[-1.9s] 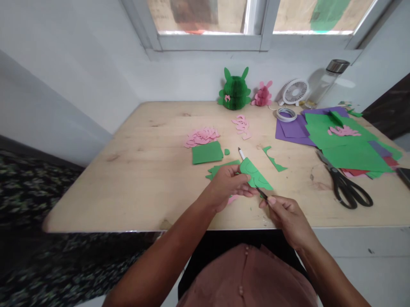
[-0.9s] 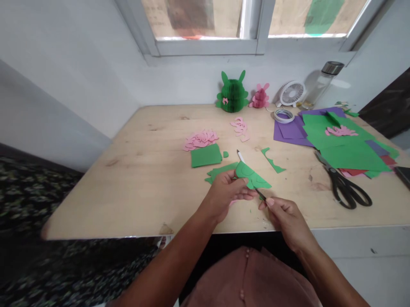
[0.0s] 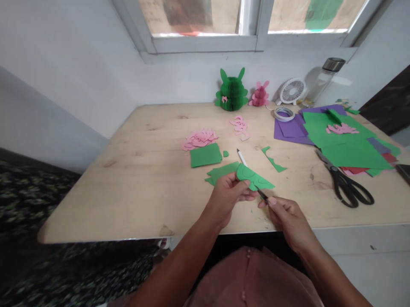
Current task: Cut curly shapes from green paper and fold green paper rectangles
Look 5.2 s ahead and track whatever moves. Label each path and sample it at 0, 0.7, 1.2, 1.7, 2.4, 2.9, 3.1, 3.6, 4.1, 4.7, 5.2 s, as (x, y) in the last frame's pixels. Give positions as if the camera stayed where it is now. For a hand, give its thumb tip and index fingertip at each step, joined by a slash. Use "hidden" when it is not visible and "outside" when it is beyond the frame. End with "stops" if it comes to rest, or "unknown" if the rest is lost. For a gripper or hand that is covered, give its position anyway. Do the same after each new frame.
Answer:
right hand: (267, 197)/(259, 209) (266, 197)/(259, 207) (266, 197)/(259, 207) (266, 198)/(259, 207) (265, 196)/(260, 208) (266, 197)/(259, 206) (266, 195)/(259, 205) (266, 195)/(258, 206) (264, 196)/(270, 217) (265, 194)/(258, 206) (266, 194)/(257, 206)

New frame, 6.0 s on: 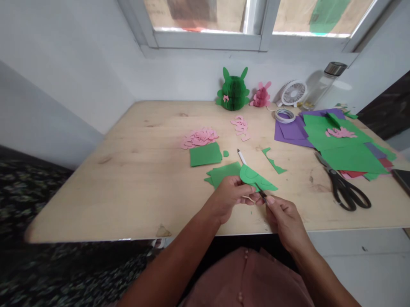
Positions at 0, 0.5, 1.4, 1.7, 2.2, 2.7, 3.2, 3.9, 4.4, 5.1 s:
right hand: (266, 197)/(259, 209) (266, 197)/(260, 212) (266, 196)/(268, 217) (267, 196)/(258, 210) (266, 197)/(256, 208) (266, 197)/(256, 210) stops

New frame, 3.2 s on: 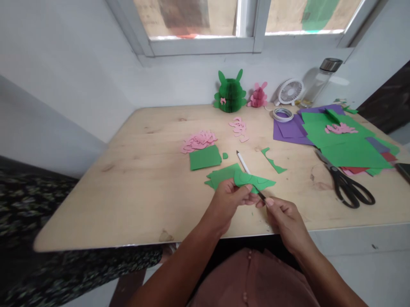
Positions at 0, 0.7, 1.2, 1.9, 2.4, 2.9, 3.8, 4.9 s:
small blue-handled thread snips: (262, 197) (262, 196) (261, 196) (262, 196) (263, 196) (276, 190) (281, 184) (277, 181)
folded green paper with drawn curves: (253, 181) (252, 181) (251, 181) (251, 181) (250, 180) (249, 180) (243, 176) (246, 185)
left hand: (256, 186)/(254, 191) (256, 186)/(254, 190) (255, 186)/(254, 189) (256, 186)/(255, 190) (254, 185)/(252, 189) (253, 185)/(251, 187) (248, 184)/(244, 188) (247, 183)/(242, 188)
right hand: (265, 199)/(257, 209) (264, 199)/(258, 210) (264, 199)/(258, 209) (264, 199)/(259, 210) (265, 198)/(258, 209) (268, 198)/(263, 195) (268, 191)/(272, 195) (278, 178)/(264, 185)

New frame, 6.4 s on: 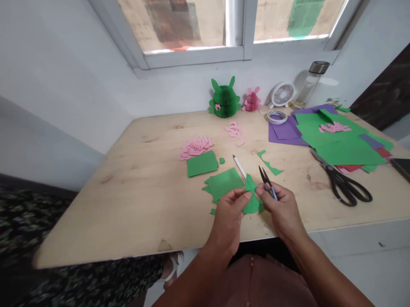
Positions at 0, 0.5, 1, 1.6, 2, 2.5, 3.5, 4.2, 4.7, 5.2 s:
small blue-handled thread snips: (268, 183) (262, 189) (259, 192) (259, 186) (259, 186) (259, 186) (265, 187) (276, 172) (279, 179) (274, 187)
left hand: (253, 192)/(249, 193) (248, 184)/(242, 186) (251, 184)/(246, 185) (253, 182)/(249, 184) (253, 181)/(248, 184) (252, 181)/(248, 183) (252, 183)/(246, 188) (256, 207)/(254, 211) (245, 194)/(241, 197) (233, 191)/(231, 197)
right hand: (255, 188)/(256, 193) (264, 194)/(256, 201) (261, 197)/(255, 210) (263, 193)/(262, 211) (262, 191)/(261, 210) (262, 191)/(262, 209) (269, 187)/(259, 196) (264, 178)/(267, 184) (267, 184)/(272, 191) (263, 194)/(269, 201)

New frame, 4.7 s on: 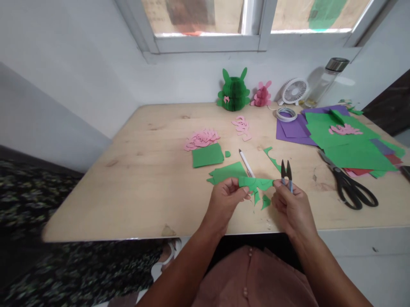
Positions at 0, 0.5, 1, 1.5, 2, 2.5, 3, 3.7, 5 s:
small blue-handled thread snips: (287, 177) (281, 184) (278, 197) (285, 194) (286, 194) (277, 196) (250, 192) (260, 190) (314, 196)
folded green paper with drawn curves: (256, 184) (251, 193) (247, 209) (200, 196) (195, 200) stops
curly green paper cutout: hidden hidden (226, 200) (226, 200) (226, 200) (233, 202) (229, 205) (209, 188) (212, 193)
green paper offcuts: (265, 201) (265, 201) (265, 201) (265, 201) (265, 201) (265, 201) (260, 200) (254, 198) (286, 205)
left hand: (252, 188)/(247, 191) (240, 184)/(237, 190) (235, 202)/(234, 210) (190, 189)/(190, 194) (226, 215)/(230, 207) (231, 215)/(230, 213) (224, 220)/(225, 223) (207, 216)/(213, 206) (265, 230)/(254, 198)
right hand: (274, 180)/(278, 188) (269, 190)/(274, 198) (265, 204)/(268, 209) (275, 198)/(273, 201) (275, 197)/(273, 200) (268, 198)/(265, 199) (251, 196)/(243, 188) (255, 193)/(250, 188) (300, 197)/(297, 194)

